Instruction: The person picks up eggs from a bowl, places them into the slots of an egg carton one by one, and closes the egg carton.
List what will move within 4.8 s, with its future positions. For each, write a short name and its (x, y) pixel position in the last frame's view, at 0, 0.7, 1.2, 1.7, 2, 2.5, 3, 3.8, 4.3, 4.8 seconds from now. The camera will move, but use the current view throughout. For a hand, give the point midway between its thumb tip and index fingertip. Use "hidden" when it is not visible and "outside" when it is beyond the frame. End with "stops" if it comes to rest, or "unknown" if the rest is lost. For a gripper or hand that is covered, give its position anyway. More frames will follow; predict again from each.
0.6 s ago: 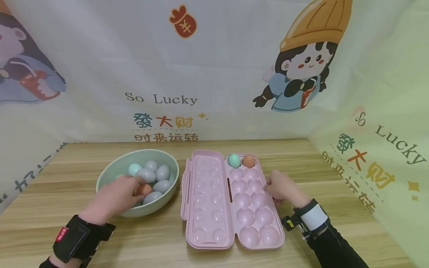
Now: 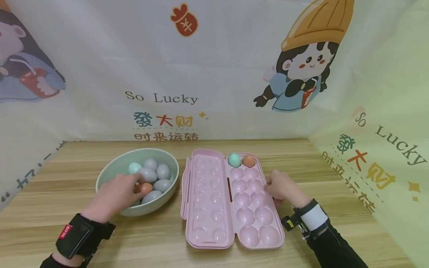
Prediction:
brown egg: (145, 189) (146, 189) (147, 189) (146, 189) (147, 189) (146, 189) (145, 188) (146, 183) (146, 179) (153, 177)
left hand: (146, 186) (148, 186) (148, 186) (149, 185) (150, 184) (150, 185) (149, 184) (150, 180) (151, 176) (157, 175)

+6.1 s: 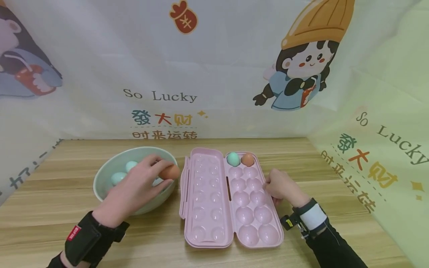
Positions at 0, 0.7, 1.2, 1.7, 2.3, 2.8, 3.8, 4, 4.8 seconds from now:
brown egg: (170, 172) (181, 172) (186, 173) (190, 171) (197, 169) (206, 168) (231, 163) (239, 164) hidden
left hand: (171, 172) (184, 171) (187, 172) (190, 172) (197, 170) (205, 168) (226, 163) (232, 163) (236, 164)

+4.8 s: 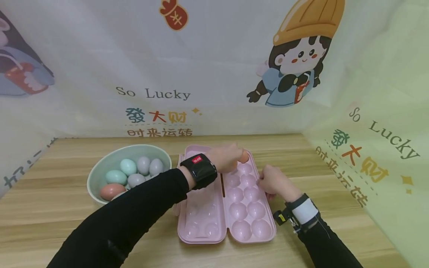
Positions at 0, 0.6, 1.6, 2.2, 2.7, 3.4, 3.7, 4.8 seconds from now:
left hand: (230, 161) (232, 163) (214, 159) (149, 165) (146, 181) (152, 185) (147, 186) (148, 185)

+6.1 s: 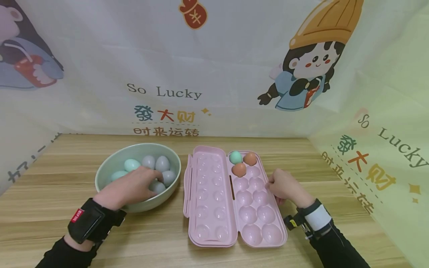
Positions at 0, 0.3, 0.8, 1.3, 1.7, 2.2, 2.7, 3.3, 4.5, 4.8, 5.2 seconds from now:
gray egg: (158, 188) (157, 187) (157, 185) (158, 181) (159, 179) (161, 176) (164, 174) (166, 173) (171, 167) (173, 167) (175, 169)
left hand: (159, 185) (161, 184) (162, 182) (163, 178) (165, 175) (167, 173) (169, 170) (170, 170) (174, 165) (175, 166) (178, 167)

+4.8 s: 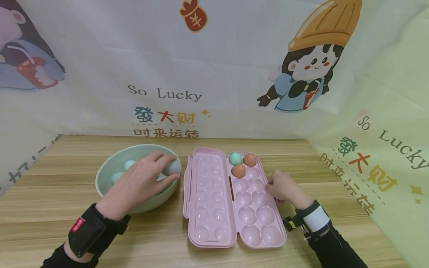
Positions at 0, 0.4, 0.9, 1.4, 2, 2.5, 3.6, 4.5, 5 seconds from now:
gray egg: (172, 167) (175, 169) (181, 172) (185, 169) (202, 161) (223, 158) (250, 158) (259, 161) (259, 166)
left hand: (175, 166) (178, 167) (185, 170) (189, 166) (204, 163) (219, 161) (244, 158) (252, 160) (250, 164)

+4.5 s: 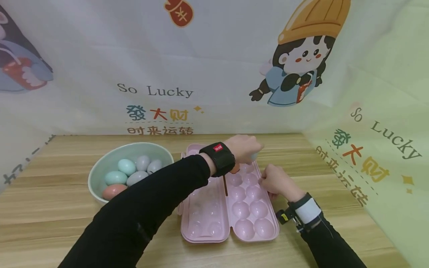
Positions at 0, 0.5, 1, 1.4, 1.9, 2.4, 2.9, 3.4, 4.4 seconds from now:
gray egg: (252, 156) (253, 162) (250, 167) (250, 168) (250, 169) (250, 169) (250, 169) (250, 169) (247, 166)
left hand: (245, 156) (244, 159) (240, 161) (240, 162) (240, 163) (241, 164) (240, 164) (239, 164) (178, 153)

